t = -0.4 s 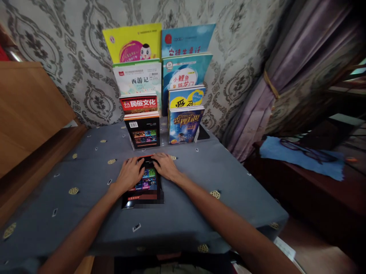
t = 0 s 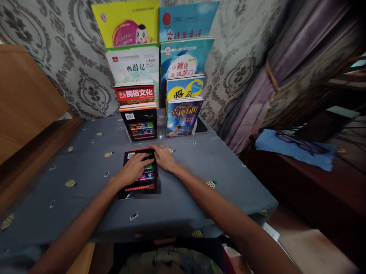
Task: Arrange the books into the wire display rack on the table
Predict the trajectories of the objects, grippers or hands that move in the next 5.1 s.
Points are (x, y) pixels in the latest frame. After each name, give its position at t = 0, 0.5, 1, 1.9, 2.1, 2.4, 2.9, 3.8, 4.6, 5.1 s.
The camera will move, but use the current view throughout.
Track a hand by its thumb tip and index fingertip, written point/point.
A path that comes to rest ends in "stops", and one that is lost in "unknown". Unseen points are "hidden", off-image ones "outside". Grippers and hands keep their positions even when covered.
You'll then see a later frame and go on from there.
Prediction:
black paperback with colorful pictures and barcode: (140, 173) (140, 170) (139, 169) (138, 172) (138, 173) (138, 172) (138, 170) (133, 163) stops
left hand: (142, 166)/(154, 160) (144, 182)/(158, 180) (148, 192)/(159, 190) (129, 202)/(139, 194) (114, 205)/(124, 194) (115, 205)/(124, 195) (114, 197)/(122, 187) (151, 165)/(147, 162) (145, 162)/(144, 165) (147, 165)/(146, 166)
right hand: (156, 153)/(148, 146) (154, 153)/(148, 148) (152, 156)/(147, 152) (162, 198)/(153, 193) (155, 199)/(148, 195) (127, 215)/(121, 203) (147, 205)/(143, 198) (161, 154)/(155, 151) (165, 156)/(160, 150) (165, 156)/(159, 148)

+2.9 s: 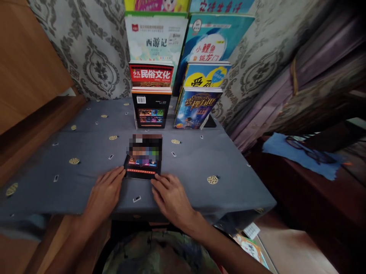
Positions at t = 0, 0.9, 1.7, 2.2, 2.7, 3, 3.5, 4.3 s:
black paperback with colorful pictures and barcode: (144, 156) (139, 149) (138, 146) (139, 147) (135, 152) (133, 154) (134, 154) (136, 155)
left hand: (118, 179)/(126, 170) (157, 153)/(152, 149) (152, 149)/(150, 152) (153, 152)/(151, 153) (128, 160)/(129, 155) (134, 178)/(134, 164) (131, 171)/(136, 168) (132, 145)/(130, 143)
right hand: (152, 190)/(147, 183) (168, 143)/(162, 139) (173, 145)/(168, 139) (172, 145)/(167, 137) (166, 151)/(159, 146) (161, 148)/(154, 142) (152, 159)/(143, 155) (152, 162)/(148, 159)

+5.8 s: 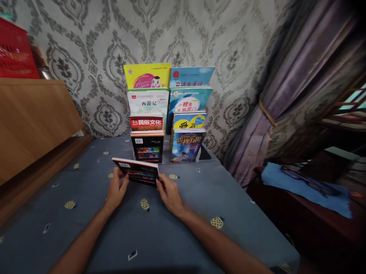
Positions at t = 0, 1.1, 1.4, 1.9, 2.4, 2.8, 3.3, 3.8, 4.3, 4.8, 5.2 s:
black paperback with colorful pictures and barcode: (139, 171) (150, 143) (149, 141) (149, 141) (149, 142) (151, 144) (150, 146) (147, 147) (147, 146) (149, 149) (149, 149)
left hand: (128, 173)/(126, 171) (137, 150)/(136, 151) (137, 146)/(136, 146) (137, 147)/(136, 145) (136, 147)/(136, 145) (137, 148)/(137, 145) (136, 147)/(136, 145) (135, 150)/(134, 150) (137, 144)/(130, 130) (134, 140)/(138, 130) (135, 141)/(140, 130)
right hand: (157, 180)/(152, 178) (164, 151)/(163, 145) (163, 148)/(163, 143) (162, 149)/(161, 144) (163, 151)/(162, 144) (163, 152)/(162, 146) (161, 153)/(161, 144) (160, 155)/(159, 147) stops

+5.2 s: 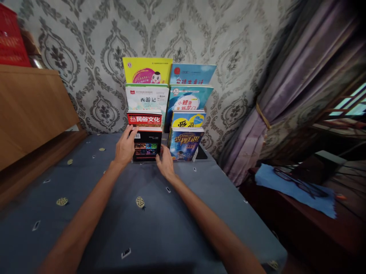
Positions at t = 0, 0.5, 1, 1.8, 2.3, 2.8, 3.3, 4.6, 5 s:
left hand: (132, 137)/(138, 127) (131, 138)/(140, 128) (133, 140)/(132, 127) (131, 144)/(134, 138) (131, 144)/(133, 138) (131, 146)/(134, 143) (132, 146)/(134, 144) (131, 147)/(134, 139) (133, 147)/(133, 139)
right hand: (158, 155)/(159, 144) (158, 148)/(162, 133) (157, 146)/(164, 131) (159, 153)/(158, 147) (159, 155)/(157, 149) (160, 155)/(158, 152) (160, 156)/(159, 152) (161, 155)/(159, 145) (163, 156)/(158, 145)

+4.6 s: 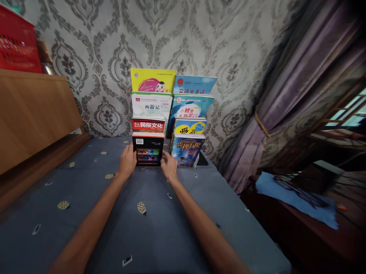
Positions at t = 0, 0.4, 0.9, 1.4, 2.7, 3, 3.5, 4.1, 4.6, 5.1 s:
left hand: (134, 151)/(136, 144) (135, 152)/(136, 144) (136, 149)/(136, 139) (136, 150)/(136, 139) (137, 130)/(134, 120) (138, 129)/(133, 118) (131, 122)/(132, 112) (129, 129)/(131, 118) (132, 140)/(135, 132) (131, 137)/(135, 134)
right hand: (163, 160)/(161, 151) (165, 161)/(160, 151) (160, 153)/(159, 142) unknown

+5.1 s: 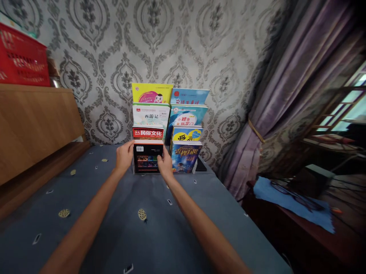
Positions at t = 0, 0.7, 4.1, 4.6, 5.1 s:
left hand: (132, 144)/(135, 141) (148, 148)/(149, 141) (158, 133)/(158, 123) stops
right hand: (158, 156)/(160, 144) (151, 153)/(150, 141) (177, 203)/(161, 180) (227, 201)/(191, 173) (193, 146)/(189, 134)

